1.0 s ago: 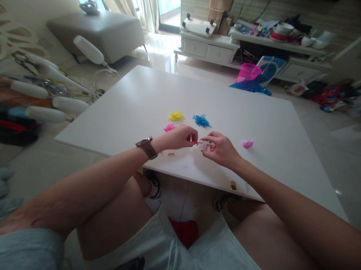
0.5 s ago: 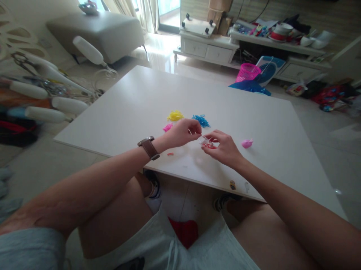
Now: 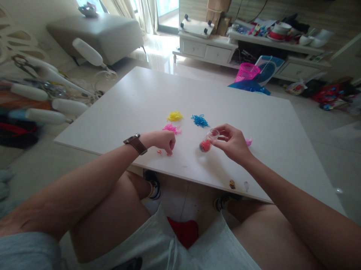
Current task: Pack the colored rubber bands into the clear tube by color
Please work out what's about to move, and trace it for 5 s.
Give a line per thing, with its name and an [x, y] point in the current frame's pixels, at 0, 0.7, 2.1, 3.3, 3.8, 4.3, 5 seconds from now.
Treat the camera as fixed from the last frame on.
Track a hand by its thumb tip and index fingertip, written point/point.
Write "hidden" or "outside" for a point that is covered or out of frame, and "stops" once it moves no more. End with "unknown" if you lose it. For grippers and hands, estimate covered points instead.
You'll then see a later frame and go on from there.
clear plastic tube: [209, 141] [211, 143] [210, 144] [213, 142] [216, 138] [213, 142] [208, 145]
red rubber band: [159, 152] [157, 144] hidden hidden hidden hidden hidden
bunch of pink rubber bands: hidden hidden hidden hidden hidden [173, 126] [182, 124]
left hand: [170, 153]/[170, 151] [154, 143]/[153, 143] [160, 152]/[162, 153] [199, 123]/[204, 122] [169, 135]/[174, 126] [173, 128]/[174, 129] [186, 123]/[183, 124]
right hand: [208, 140]/[213, 134] [211, 143]/[213, 137] [210, 145]/[211, 138] [212, 138]/[213, 132] [217, 135]/[220, 129] [213, 142]/[212, 134] [209, 143]/[209, 137]

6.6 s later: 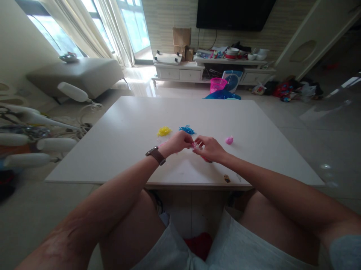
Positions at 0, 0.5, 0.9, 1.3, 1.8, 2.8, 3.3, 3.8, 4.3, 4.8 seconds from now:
yellow rubber band: hidden hidden [195, 139] [190, 133] [166, 130] hidden hidden hidden hidden hidden
left hand: [192, 146]/[193, 146] [193, 144]/[193, 144] [195, 141]/[196, 140] [193, 131]/[194, 130] [170, 133]/[172, 132] [165, 162]/[166, 162] [162, 168]/[162, 169] [161, 169]/[161, 169] [160, 147]/[159, 148] [162, 152]/[160, 149]
right hand: [194, 150]/[195, 146] [195, 149]/[196, 144] [195, 148]/[196, 143] [196, 143]/[198, 137] [198, 141]/[201, 135] [198, 143]/[201, 138] stops

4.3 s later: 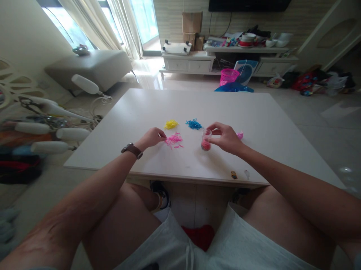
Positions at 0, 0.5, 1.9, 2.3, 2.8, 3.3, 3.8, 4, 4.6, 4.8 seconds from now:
bunch of pink rubber bands: [168, 140] [169, 142] [201, 140] hidden hidden hidden hidden hidden hidden hidden
bunch of pink rubber bands: hidden hidden hidden hidden [175, 141] [176, 141] [179, 140] [187, 137] [205, 136] [207, 137]
left hand: [166, 140]/[165, 140] [168, 145]/[166, 142] [199, 142]/[199, 144] [199, 131]/[199, 133] [176, 139]/[177, 132] [174, 144]/[179, 141] [181, 138]/[181, 137] [189, 136]/[188, 134] [205, 134]/[206, 133] [205, 136]/[206, 136]
right hand: [204, 139]/[207, 134] [205, 139]/[207, 133] [204, 147]/[199, 142] [205, 143]/[202, 137] [207, 134]/[211, 129] [205, 137]/[209, 133] [206, 138]/[209, 134] [205, 140]/[208, 135] [204, 141]/[205, 137] [204, 141]/[205, 138]

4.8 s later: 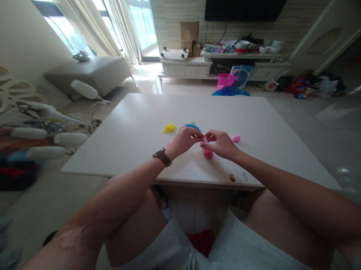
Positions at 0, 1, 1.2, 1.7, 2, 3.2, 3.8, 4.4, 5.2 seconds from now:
clear plastic tube: [206, 149] [206, 149] [203, 146] [201, 144] [199, 140] [200, 139] [206, 141] stops
bunch of pink rubber bands: [169, 148] [169, 148] [169, 148] [169, 148] [169, 148] [169, 148] [169, 148] [169, 147] [188, 140]
left hand: [203, 139]/[204, 139] [203, 139]/[203, 142] [201, 132]/[203, 134] [178, 138]/[179, 138] [194, 152]/[196, 142] [199, 151]/[200, 141] [170, 143]/[171, 139] [169, 147]/[169, 147] [188, 141]/[186, 142]
right hand: [202, 145]/[203, 141] [202, 144]/[204, 140] [202, 142]/[204, 138] [204, 140]/[208, 135] [205, 135]/[211, 130] [204, 141]/[204, 134] [205, 141]/[208, 126] [206, 143]/[205, 129] [205, 149]/[201, 141]

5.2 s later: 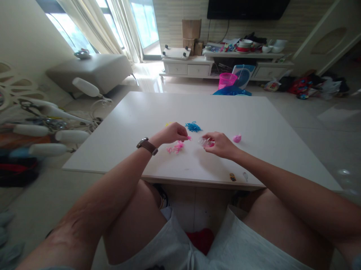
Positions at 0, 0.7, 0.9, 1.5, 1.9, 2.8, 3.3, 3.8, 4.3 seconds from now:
bunch of pink rubber bands: [188, 138] [200, 144] hidden hidden hidden hidden hidden hidden hidden
bunch of pink rubber bands: [179, 146] [179, 146] [179, 146] [179, 146] [181, 144] [183, 147] [196, 141] [201, 142] [201, 141]
left hand: [189, 140]/[186, 140] [196, 143]/[198, 144] [199, 138]/[198, 136] [177, 140]/[179, 137] [181, 147]/[182, 142] [183, 148]/[183, 147] [196, 142]/[196, 143] [201, 143]/[198, 140] [200, 140]/[200, 138]
right hand: [206, 147]/[201, 140] [203, 149]/[198, 143] [203, 148]/[199, 141] [203, 141]/[207, 133] [203, 144]/[205, 136] [205, 145]/[204, 139] [206, 147]/[199, 140] [203, 147]/[199, 142] [203, 147]/[200, 140]

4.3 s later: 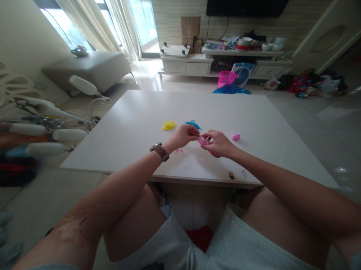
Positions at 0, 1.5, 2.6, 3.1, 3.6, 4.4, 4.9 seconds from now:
left hand: [200, 139]/[199, 136] [203, 145]/[204, 139] [166, 143]/[180, 141] [166, 147]/[170, 146] [167, 150]/[167, 150] [176, 148]/[178, 146] [175, 146]/[174, 147]
right hand: [202, 146]/[199, 139] [203, 144]/[201, 140] [207, 137]/[208, 125] [206, 139]/[207, 128] [205, 140]/[206, 129] [204, 140]/[205, 130] [204, 142]/[204, 131]

